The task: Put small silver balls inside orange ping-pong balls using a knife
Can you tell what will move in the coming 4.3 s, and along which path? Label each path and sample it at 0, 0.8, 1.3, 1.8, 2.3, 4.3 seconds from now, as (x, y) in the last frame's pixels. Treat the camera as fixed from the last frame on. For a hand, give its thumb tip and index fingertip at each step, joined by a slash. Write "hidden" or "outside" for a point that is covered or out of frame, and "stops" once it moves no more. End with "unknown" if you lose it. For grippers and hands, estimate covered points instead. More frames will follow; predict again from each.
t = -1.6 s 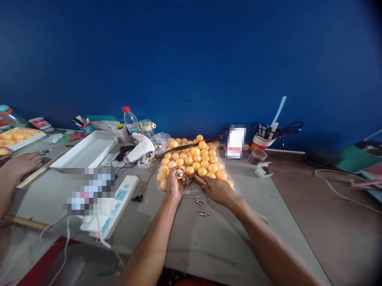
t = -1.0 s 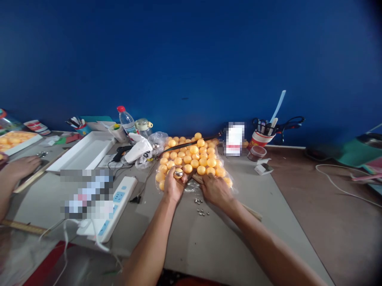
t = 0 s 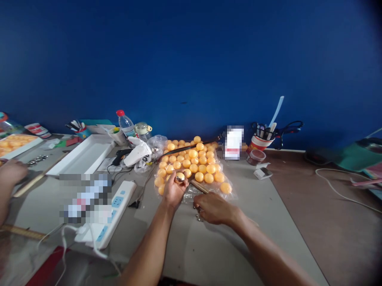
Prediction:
small silver ball: hidden (195, 206) (196, 204) (196, 195) (197, 186) (199, 179)
right hand: (203, 212)/(197, 211) (199, 202)/(197, 206) (200, 201)/(198, 203) (202, 199)/(200, 201) (199, 187)/(202, 189) (201, 180)/(203, 179)

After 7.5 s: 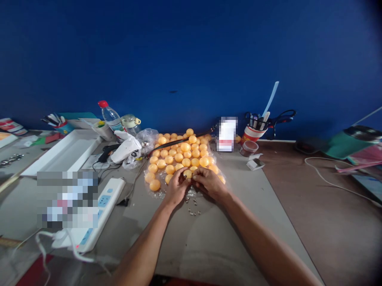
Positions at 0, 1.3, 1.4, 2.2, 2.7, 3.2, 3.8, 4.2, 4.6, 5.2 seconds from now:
wooden-handled tool with dark metal head: hidden hidden hidden hidden (191, 179) (198, 170) (196, 173) stops
orange ping-pong ball with opening: (187, 174) (188, 175) (188, 175) (178, 170) (174, 170) (173, 168) (176, 170) stops
left hand: (192, 177)/(188, 169) (192, 179)/(189, 170) (192, 180)/(189, 171) (181, 171)/(179, 163) (177, 168)/(175, 163) (173, 167)/(171, 161) (180, 168)/(177, 164) (180, 168)/(177, 164) (183, 170)/(179, 164) (185, 171)/(181, 165)
right hand: (192, 178)/(195, 178) (192, 178)/(194, 178) (193, 179)/(194, 178) (191, 177)/(194, 178) (194, 183)/(194, 181) (199, 172)/(199, 178) (193, 175)/(195, 179) stops

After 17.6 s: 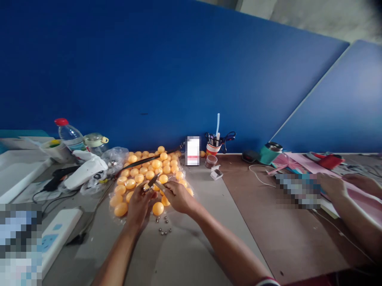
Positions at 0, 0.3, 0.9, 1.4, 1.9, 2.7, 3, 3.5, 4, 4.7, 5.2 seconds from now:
wooden-handled tool with dark metal head: (164, 189) (163, 188) (162, 191) (166, 186) (171, 183) (175, 183) (173, 187) (173, 185) stops
orange ping-pong ball with opening: (146, 188) (147, 188) (147, 189) (146, 189) (145, 190) (146, 195) (145, 196) (146, 195) (146, 195) (145, 195) (145, 192)
left hand: (155, 188)/(151, 184) (155, 188)/(151, 184) (154, 188)/(151, 183) (155, 189)/(151, 184) (150, 189)/(148, 183) (147, 188)/(147, 188) stops
right hand: (166, 190)/(168, 196) (167, 189)/(170, 195) (164, 190)/(167, 197) (167, 187)/(170, 194) (174, 182)/(172, 186) (177, 184)/(176, 182) (175, 186)/(175, 183) (175, 187)/(174, 187) (169, 196)/(163, 197) (165, 215)/(163, 220) (161, 200)/(159, 202)

